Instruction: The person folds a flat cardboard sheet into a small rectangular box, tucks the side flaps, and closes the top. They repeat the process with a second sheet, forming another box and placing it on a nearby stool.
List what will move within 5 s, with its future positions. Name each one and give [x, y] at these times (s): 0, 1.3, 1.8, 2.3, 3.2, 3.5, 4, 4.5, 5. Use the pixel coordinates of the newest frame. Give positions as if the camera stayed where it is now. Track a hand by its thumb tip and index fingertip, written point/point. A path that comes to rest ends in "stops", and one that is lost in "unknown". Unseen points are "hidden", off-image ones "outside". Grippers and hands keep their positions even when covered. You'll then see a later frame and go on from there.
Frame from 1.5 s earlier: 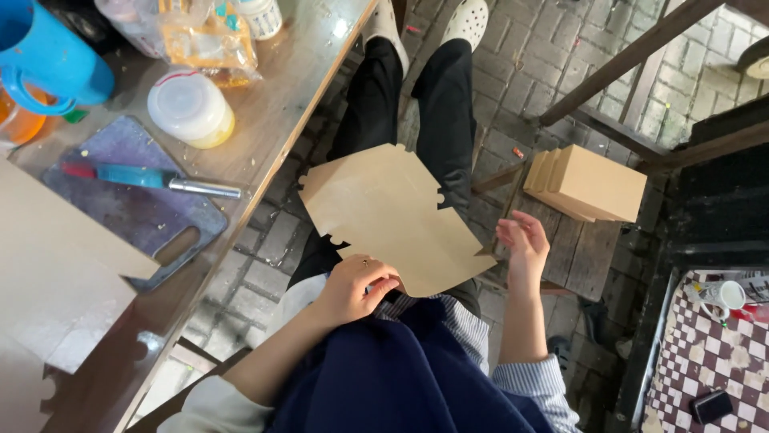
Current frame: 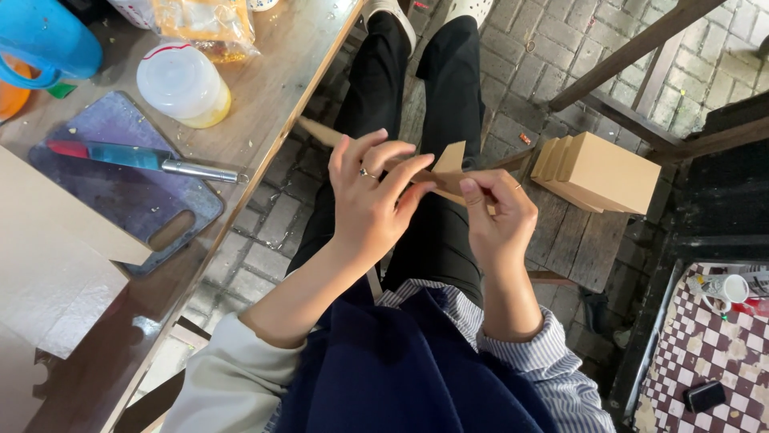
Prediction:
brown die-cut cardboard box sheet: [430, 180] [423, 198] [435, 169] [427, 183] [434, 198] [440, 210] [466, 185] [383, 174] [393, 168]
left hand: [434, 177]/[431, 156] [412, 169]/[429, 190] [358, 168]/[368, 172] [339, 147]/[345, 158] [337, 144]/[347, 149] [379, 175]/[370, 124] [343, 165]/[383, 165] [346, 225]/[368, 234] [367, 230]/[362, 230]
right hand: [469, 175]/[463, 183] [441, 189]/[443, 188] [503, 170]/[578, 139] [523, 157]/[549, 111] [512, 187]/[518, 188] [513, 192]/[517, 193] [555, 182]/[646, 132] [460, 248]/[461, 250] [409, 233]/[404, 230]

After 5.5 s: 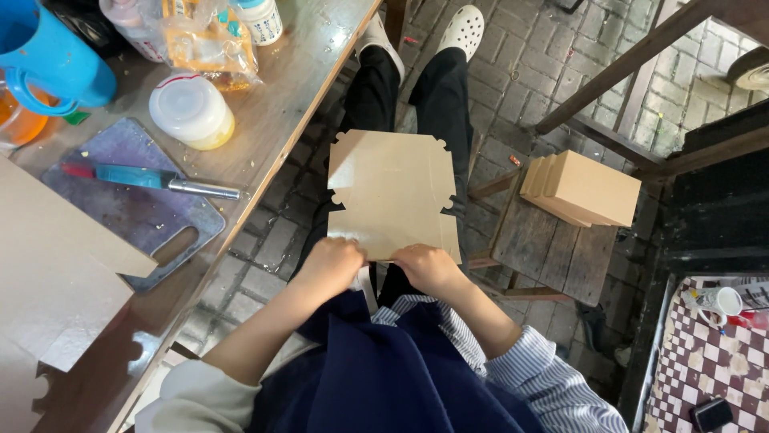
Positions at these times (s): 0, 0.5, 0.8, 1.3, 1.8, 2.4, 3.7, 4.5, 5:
brown die-cut cardboard box sheet: [390, 196] [386, 191] [393, 186] [399, 186] [401, 186] [394, 188] [467, 133] [388, 212] [406, 222]
left hand: [355, 259]/[350, 269] [355, 238]/[353, 243] [362, 246]/[375, 230] [388, 244]/[403, 219] [389, 246]/[404, 218] [397, 254]/[398, 220] [393, 217]/[395, 190] [390, 269]/[390, 259] [420, 239]/[420, 242]
right hand: [395, 260]/[395, 259] [421, 250]/[424, 249] [415, 247]/[419, 241] [428, 232]/[432, 237] [429, 234]/[433, 240] [406, 255]/[413, 247] [413, 215]/[489, 161] [429, 222]/[425, 238] [461, 202]/[449, 222]

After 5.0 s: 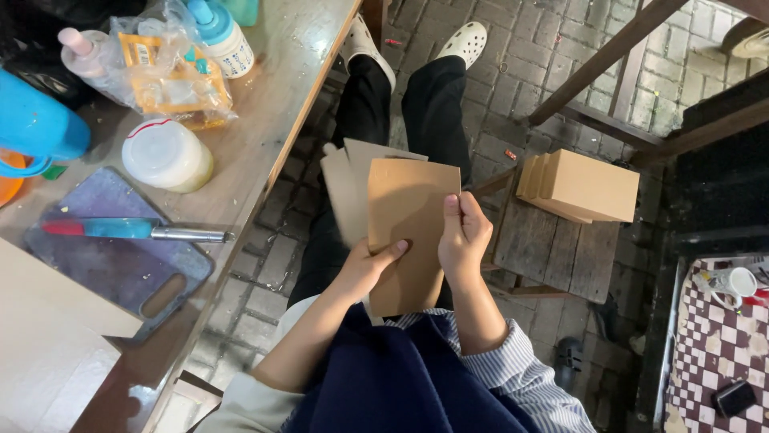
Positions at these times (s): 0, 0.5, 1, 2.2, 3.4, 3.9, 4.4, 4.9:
brown die-cut cardboard box sheet: [402, 223] [413, 221] [437, 193] [406, 263] [421, 218] [410, 228] [480, 176] [437, 181]
left hand: [418, 239]/[419, 241] [408, 247]/[385, 219] [415, 245]/[388, 214] [407, 252]/[415, 253] [363, 208]/[367, 215] [377, 208]/[382, 208] [385, 204]/[373, 167] [372, 220]/[366, 223]
right hand: [456, 197]/[446, 218] [488, 198]/[534, 170] [465, 221]/[500, 180] [428, 283]/[417, 258] [502, 203]/[485, 219] [479, 201]/[461, 220] [572, 192]/[539, 196] [518, 188]/[525, 176]

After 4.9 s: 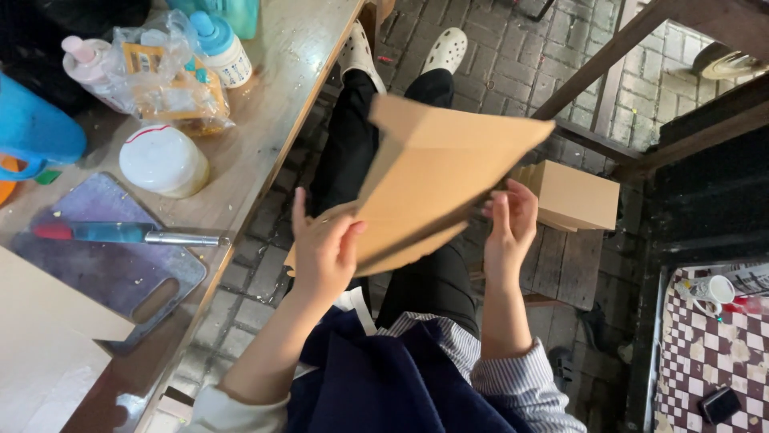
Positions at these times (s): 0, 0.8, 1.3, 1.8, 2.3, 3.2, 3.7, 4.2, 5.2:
brown die-cut cardboard box sheet: [427, 186] [393, 219] [391, 200] [383, 226] [385, 187] [414, 191] [454, 163] [434, 158] [413, 146]
left hand: [363, 224]/[358, 228] [338, 250]/[330, 263] [344, 255]/[332, 262] [329, 245]/[319, 248] [326, 216]/[322, 219] [333, 204]/[344, 210] [370, 220]/[344, 178] [359, 215]/[351, 221] [338, 193]/[349, 201]
right hand: [504, 194]/[510, 183] [421, 255]/[442, 231] [420, 254]/[444, 221] [414, 268]/[438, 226] [434, 229]/[458, 198] [467, 235]/[478, 213] [498, 235]/[517, 219] [475, 211]/[503, 189] [452, 215]/[447, 197]

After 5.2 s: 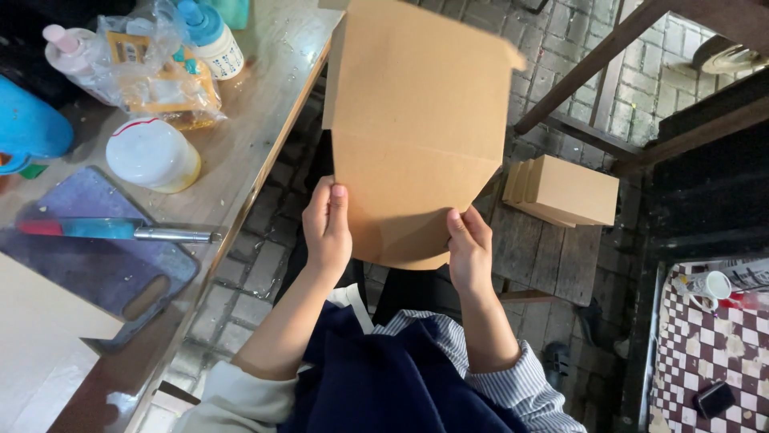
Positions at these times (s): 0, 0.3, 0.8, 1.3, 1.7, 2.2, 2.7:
brown die-cut cardboard box sheet: [415, 138] [424, 143] [427, 149] [473, 154] [463, 156] [454, 156] [405, 147]
left hand: [338, 186]/[349, 195] [347, 184]/[356, 204] [365, 170]/[362, 184] [339, 217]/[344, 202] [381, 242]/[370, 253] [368, 240]/[367, 255] [329, 242]/[338, 265]
right hand: [454, 210]/[449, 191] [476, 204]/[461, 199] [484, 190]/[464, 205] [528, 187]/[503, 195] [525, 193]/[502, 200] [522, 188]/[498, 197] [438, 224]/[457, 193]

